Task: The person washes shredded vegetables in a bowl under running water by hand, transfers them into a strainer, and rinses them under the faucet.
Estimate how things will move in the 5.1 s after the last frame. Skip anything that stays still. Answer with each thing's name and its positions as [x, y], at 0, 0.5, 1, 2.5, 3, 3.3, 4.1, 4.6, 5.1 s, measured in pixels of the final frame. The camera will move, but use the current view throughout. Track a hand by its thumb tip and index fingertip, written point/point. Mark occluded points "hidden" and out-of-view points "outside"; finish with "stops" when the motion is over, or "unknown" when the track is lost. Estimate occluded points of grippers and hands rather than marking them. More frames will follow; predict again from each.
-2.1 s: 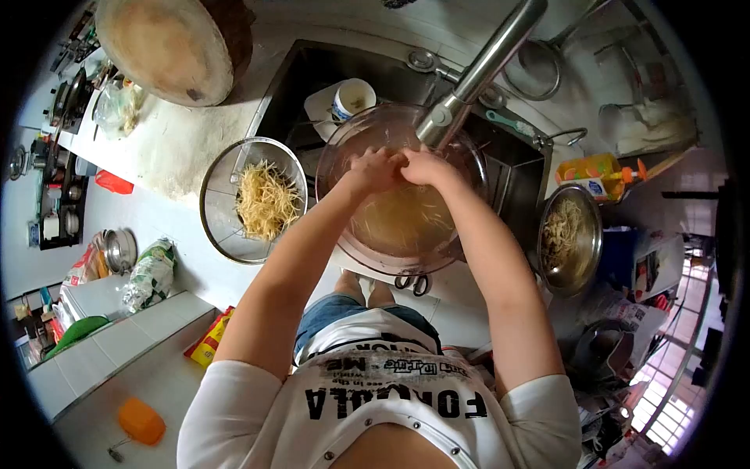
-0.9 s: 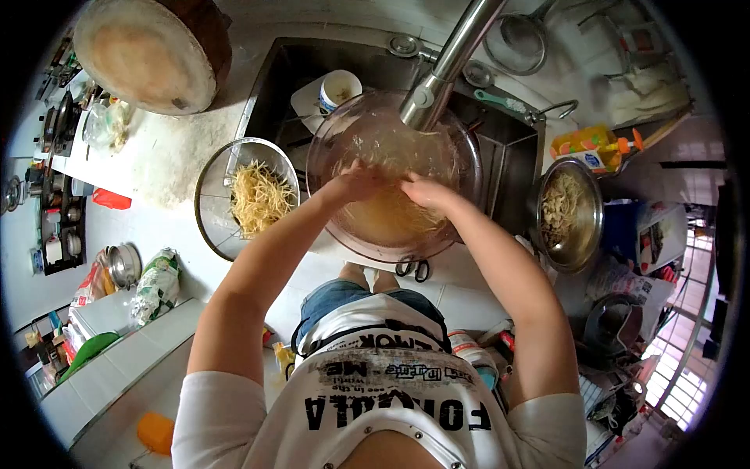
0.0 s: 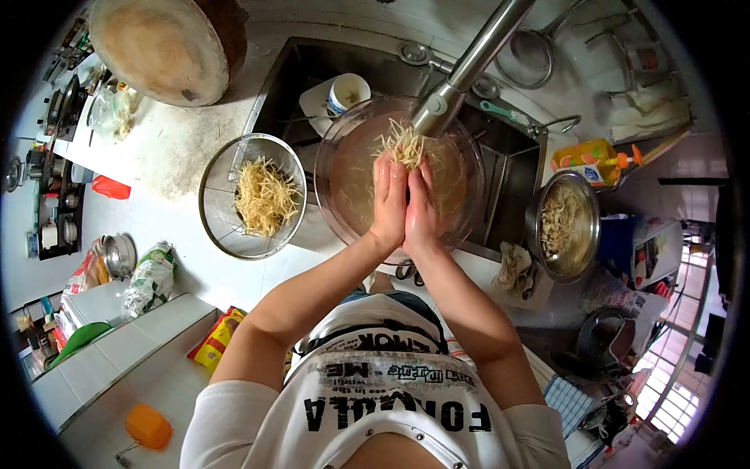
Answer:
handful of bean sprouts: [402, 147] [403, 153] [393, 153] [239, 192] hidden hidden hidden hidden hidden
left hand: [398, 166]/[404, 152] [398, 182]/[404, 164] [394, 177]/[398, 162] [242, 194]/[236, 181] [231, 197]/[232, 197] [246, 201]/[245, 199] [276, 186]/[273, 187] [286, 156]/[285, 156] [273, 89]/[276, 86]
right hand: [419, 172]/[412, 152] [415, 182]/[410, 158] [407, 175]/[399, 152] [238, 196]/[237, 168] [235, 178]/[229, 173] [247, 177]/[235, 176] [296, 155]/[301, 152] [295, 146]/[295, 151] [414, 161]/[409, 162]

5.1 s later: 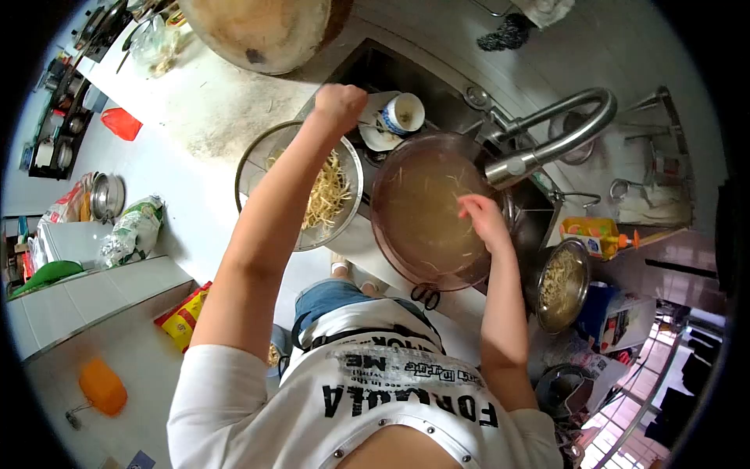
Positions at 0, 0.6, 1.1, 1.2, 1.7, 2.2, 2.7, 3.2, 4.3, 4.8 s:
handful of bean sprouts: hidden hidden hidden [430, 220] [444, 212] [468, 210] [482, 222] [483, 221] [292, 166] hidden
left hand: [370, 90]/[371, 88] [449, 188]/[454, 175] [410, 212]/[413, 207] [409, 217]/[411, 213] [434, 199]/[450, 202] [447, 182]/[472, 188] [489, 215]/[490, 214] [479, 211]/[479, 208] [281, 179]/[288, 167] [320, 180]/[325, 168]
right hand: [467, 200]/[461, 199] [458, 185]/[458, 174] [450, 215]/[449, 208] [444, 219]/[441, 215] [467, 218]/[453, 209] [508, 213]/[496, 205] [502, 218]/[489, 202] [490, 215]/[477, 200] [306, 171]/[297, 166] [393, 173]/[387, 163]

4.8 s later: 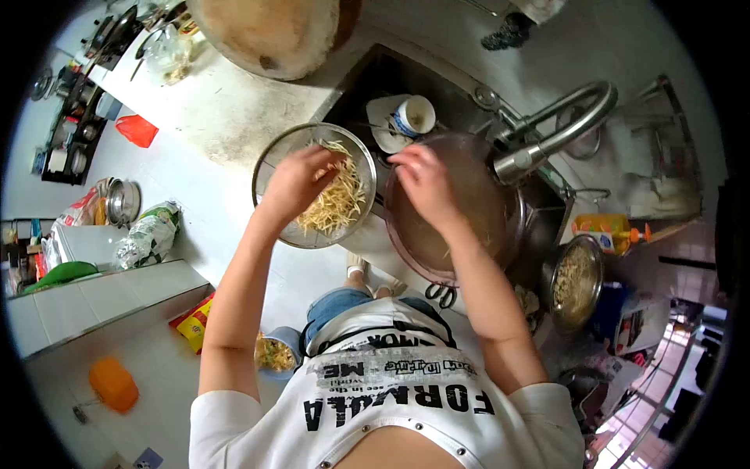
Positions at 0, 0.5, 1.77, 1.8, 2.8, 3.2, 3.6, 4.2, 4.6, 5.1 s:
metal mesh strainer: [314, 185] [314, 185] [314, 184] [316, 183] [367, 140] [399, 146] [396, 144] [389, 148] [402, 156] [408, 159]
large translucent pink bowl: [456, 209] [456, 209] [452, 208] [453, 208] [460, 216] [475, 225] [472, 220] [469, 216] [470, 221] [474, 221]
left hand: [334, 177]/[339, 166] [344, 180]/[349, 171] [275, 215]/[284, 196] [276, 215]/[285, 196] [336, 170]/[338, 158] [368, 166]/[372, 150] [366, 161]/[373, 144] [360, 166]/[366, 144] [369, 174]/[377, 149] [376, 178]/[385, 155]
right hand: [404, 169]/[398, 160] [516, 219]/[512, 213] [491, 265]/[500, 239] [490, 265]/[500, 239] [494, 274]/[505, 248] [507, 281]/[520, 257] [511, 276]/[523, 252] [512, 271]/[523, 246] [516, 276]/[527, 249] [523, 272]/[531, 246]

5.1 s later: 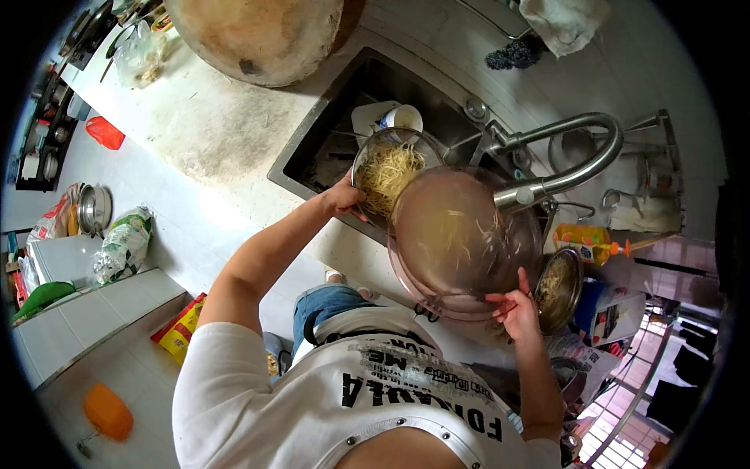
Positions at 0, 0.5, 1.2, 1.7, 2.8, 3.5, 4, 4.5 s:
metal mesh strainer: [397, 176] [399, 177] [402, 176] [406, 184] [413, 192] [410, 191] [384, 176] [314, 165]
large translucent pink bowl: [465, 243] [484, 239] [498, 222] [504, 215] [511, 213] [522, 218] [521, 230] [439, 182]
left hand: [366, 198]/[374, 173] [369, 198]/[371, 172] [372, 207]/[371, 179] [378, 219]/[376, 189] [385, 232]/[377, 196] [383, 230]/[374, 197] [353, 220]/[358, 205] [284, 223]/[290, 205]
right hand: [512, 294]/[519, 267] [531, 287]/[539, 260] [542, 268]/[540, 254] [550, 257]/[547, 248] [559, 249]/[567, 223] [570, 251]/[583, 222] [570, 276]/[564, 270] [473, 233]/[499, 211]

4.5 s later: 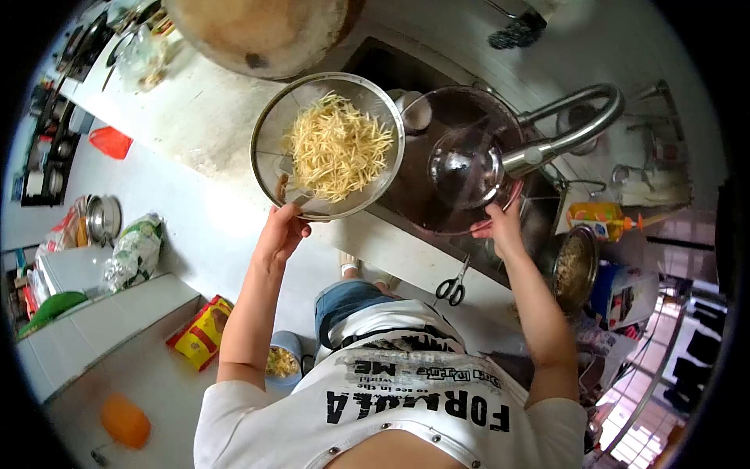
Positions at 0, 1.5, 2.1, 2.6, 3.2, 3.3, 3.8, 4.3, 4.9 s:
metal mesh strainer: [328, 147] [357, 157] [353, 185] [328, 158] [309, 166] stops
large translucent pink bowl: [452, 161] [486, 241] [498, 226] [503, 192] [503, 189] [503, 189] [495, 179] [501, 177] [505, 176]
left hand: [300, 205]/[305, 188] [318, 205]/[330, 195] [319, 230]/[323, 209] [299, 205]/[297, 192] [288, 218]/[281, 203] [287, 219]/[281, 205] [233, 152]/[223, 151] [272, 113]/[264, 113] [193, 95]/[190, 98]
right hand: [490, 208]/[514, 186] [490, 305]/[505, 292] [512, 290]/[525, 279] [520, 254]/[530, 239] [519, 254]/[529, 239] [518, 251]/[528, 236] [511, 243]/[521, 226] [516, 243]/[527, 232] [520, 244]/[531, 237]

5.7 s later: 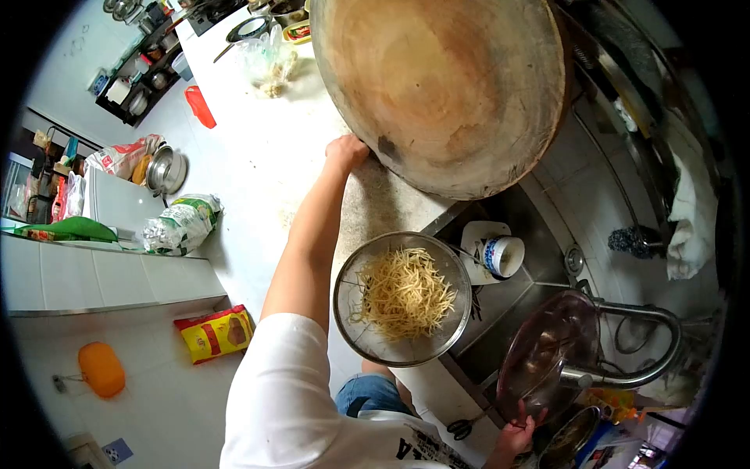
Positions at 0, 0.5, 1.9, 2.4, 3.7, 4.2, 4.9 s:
large translucent pink bowl: [548, 361] [548, 355] [506, 383] [506, 383] [506, 383] [506, 383] [502, 373]
left hand: [359, 144]/[357, 146] [352, 141]/[349, 142] [551, 371]/[543, 379] [545, 357]/[546, 362] [531, 372]/[528, 366] [545, 377]/[540, 380] [441, 299]/[449, 287]
right hand: [532, 417]/[545, 408] [533, 414]/[545, 403] [584, 352]/[589, 339] [578, 287]/[575, 273] [539, 360]/[534, 349] [567, 389]/[553, 362] [546, 399]/[555, 390]

